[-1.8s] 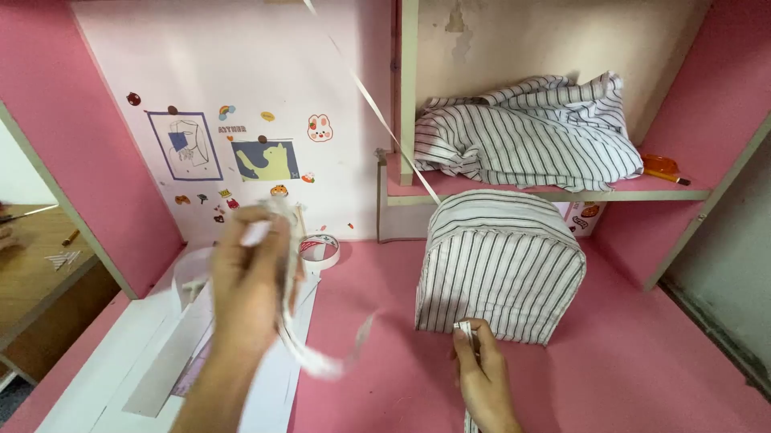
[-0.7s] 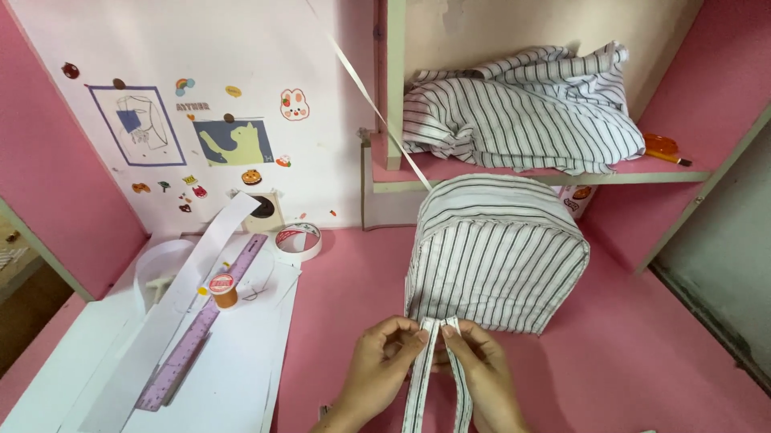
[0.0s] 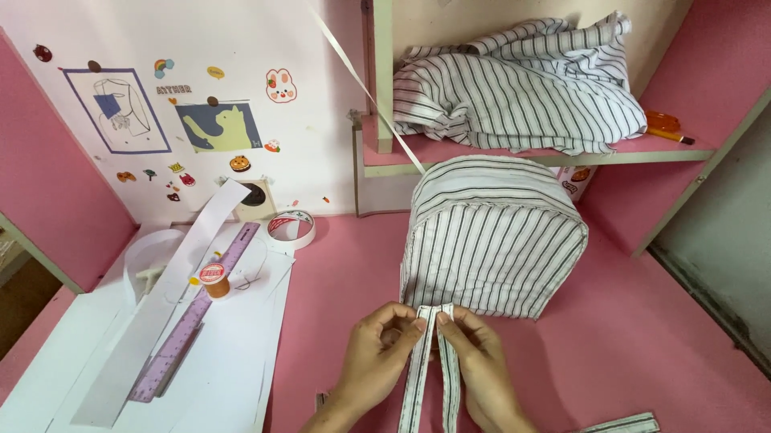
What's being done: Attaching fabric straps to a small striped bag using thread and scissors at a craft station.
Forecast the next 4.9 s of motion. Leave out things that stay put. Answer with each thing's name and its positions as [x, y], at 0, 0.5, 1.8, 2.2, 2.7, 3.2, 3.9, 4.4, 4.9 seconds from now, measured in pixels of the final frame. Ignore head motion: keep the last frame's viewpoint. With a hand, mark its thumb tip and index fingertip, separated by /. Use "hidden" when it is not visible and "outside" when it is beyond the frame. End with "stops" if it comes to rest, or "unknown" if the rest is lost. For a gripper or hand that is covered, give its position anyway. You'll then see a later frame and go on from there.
striped fabric strap: [411, 403] [410, 424] outside outside outside outside outside [396, 426] [391, 430]
striped fabric strap: [451, 407] [444, 422] outside [439, 432] outside outside outside [436, 422] [436, 425]
left hand: [424, 323]/[424, 328] [422, 326]/[422, 331] [422, 330]/[428, 326] [419, 326]/[421, 320] [415, 327]/[418, 318] [417, 331]/[424, 326] [416, 334]/[423, 336] [417, 335]/[421, 335] [413, 342]/[412, 355]
right hand: [438, 319]/[435, 315] [434, 323]/[429, 322] [430, 332]/[424, 326] [429, 335]/[423, 321] [433, 332]/[416, 332] [433, 333]/[422, 345] [429, 337]/[416, 334] [431, 335]/[422, 337] [428, 337]/[421, 342]

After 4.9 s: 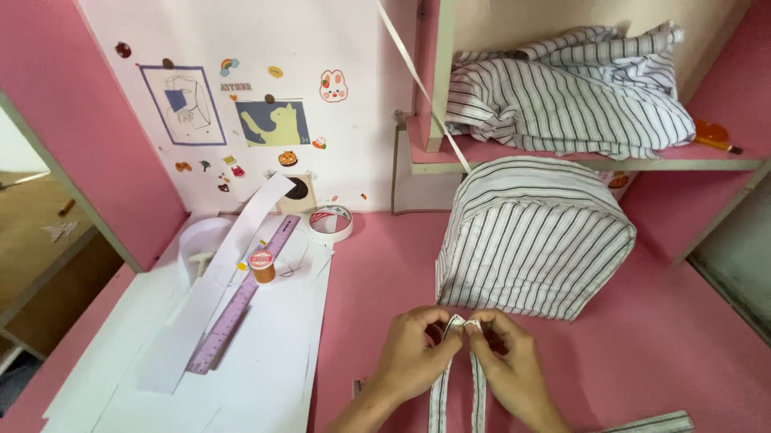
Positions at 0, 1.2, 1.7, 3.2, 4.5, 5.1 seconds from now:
striped fabric strap: [437, 411] [429, 387] [495, 300] [528, 361] [529, 363] [536, 367]
striped fabric strap: [478, 411] [500, 366] [586, 288] [619, 377] [618, 383] [605, 386]
left hand: [459, 331]/[458, 343] [441, 281]/[439, 296] [511, 152]/[532, 147] [569, 219]/[568, 222] [600, 215]/[577, 221] [442, 272]/[432, 286]
right hand: [471, 328]/[464, 332] [488, 382]/[475, 367] [585, 344]/[572, 334] [656, 398]/[593, 342] [575, 206]/[565, 225] [578, 215]/[577, 218]

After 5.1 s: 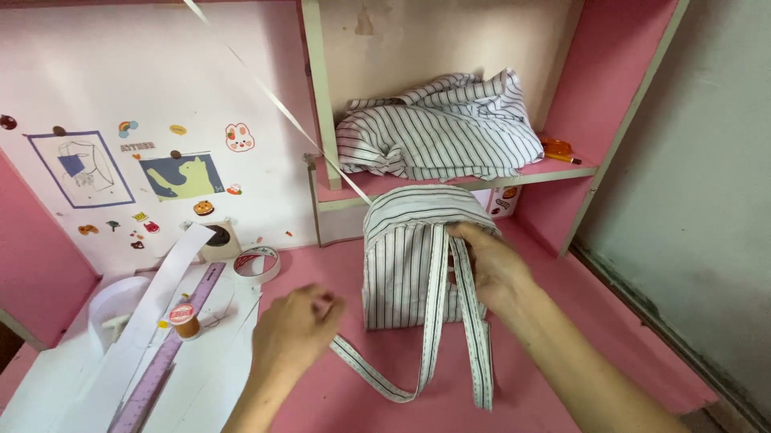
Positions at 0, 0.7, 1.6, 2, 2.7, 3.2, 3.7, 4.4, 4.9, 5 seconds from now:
striped fabric strap: [428, 366] [437, 376] [431, 374] [425, 374] [428, 372] [426, 371] [432, 371] [430, 373] [410, 367] [403, 365]
striped fabric strap: [481, 370] [477, 372] [475, 371] [472, 371] [472, 372] [466, 371] [465, 370] [464, 373] [431, 382] [421, 374]
left hand: [341, 297]/[338, 310] [392, 356]/[352, 340] [387, 357]/[365, 347] [382, 348]/[367, 346] [359, 330]/[361, 327] [357, 331]/[360, 329] [355, 332]/[359, 329] [355, 333]/[358, 330] [367, 351]/[395, 309] [408, 366]/[407, 342]
right hand: [445, 231]/[447, 234] [449, 228]/[450, 232] [451, 226]/[453, 230] [451, 227]/[452, 231] [449, 228]/[450, 232] [439, 227]/[441, 229] [441, 224]/[440, 226] [437, 229]/[436, 230] [427, 244]/[412, 248] [423, 240]/[403, 245]

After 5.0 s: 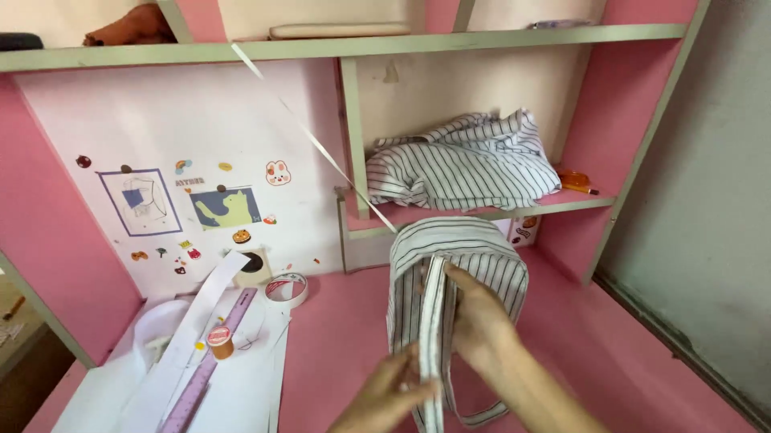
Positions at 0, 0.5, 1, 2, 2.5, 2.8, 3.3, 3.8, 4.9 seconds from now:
striped fabric strap: [430, 387] [413, 335] [377, 388] [373, 368] [371, 359] [368, 362] [367, 358] [376, 363] [376, 363]
striped fabric strap: [448, 397] [422, 346] [381, 401] [378, 381] [376, 372] [372, 378] [367, 375] [377, 375] [377, 375]
orange-handled scissors: [571, 179] [571, 179] [571, 179] [571, 179] [563, 182] [569, 174] [577, 156] hidden [332, 345]
left hand: [437, 385]/[434, 364] [354, 374]/[358, 379] [288, 394]/[274, 407] unknown
right hand: [448, 264]/[429, 269] [518, 283]/[504, 273] [527, 337]/[521, 336] [577, 189]/[575, 173] [558, 196]/[552, 170] [567, 190]/[563, 170] [591, 166]/[589, 160] unknown

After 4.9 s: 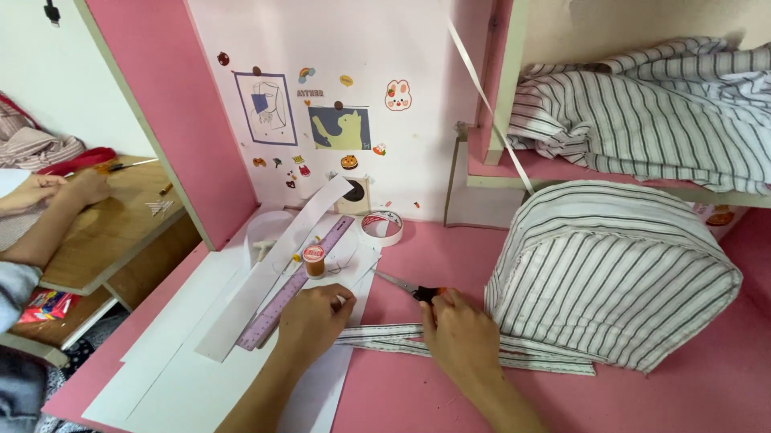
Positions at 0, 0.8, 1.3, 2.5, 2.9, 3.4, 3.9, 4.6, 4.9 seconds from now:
orange-handled scissors: [422, 292] [422, 294] hidden [418, 272] stops
spool of orange thread: [314, 261] [335, 259] [411, 290] [410, 317] [426, 312] [409, 303] [409, 300] [421, 305] [418, 305]
left hand: [350, 300]/[351, 302] [337, 249]/[329, 235] [392, 293]/[404, 268] [400, 302]/[411, 302] [416, 336]/[423, 292] [399, 286]/[407, 307] [384, 276]/[401, 316] [410, 305]/[395, 329] [412, 318]/[391, 314]
right hand: [424, 305]/[437, 308] [410, 315]/[408, 303] [410, 305]/[425, 278] [429, 309]/[431, 333] [445, 292]/[441, 327] [420, 305]/[413, 292] [425, 299]/[413, 315] [439, 290]/[438, 325] [433, 295]/[421, 312]

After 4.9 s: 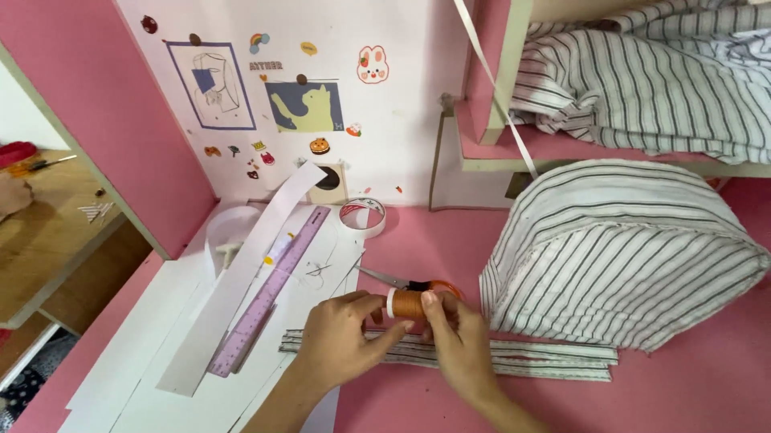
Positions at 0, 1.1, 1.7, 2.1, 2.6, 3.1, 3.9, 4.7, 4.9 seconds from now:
left hand: [406, 324]/[381, 320] [389, 302]/[388, 295] [387, 303]/[397, 299] [382, 302]/[394, 303] [395, 306]/[392, 303] [409, 328]/[409, 287] [404, 322]/[403, 291] stops
right hand: [428, 296]/[415, 315] [412, 316]/[422, 289] [408, 325]/[426, 290] [408, 324]/[427, 290] [415, 317]/[429, 289] [438, 320]/[414, 321] [411, 323]/[424, 290] [403, 325]/[413, 291] [406, 323]/[416, 286]

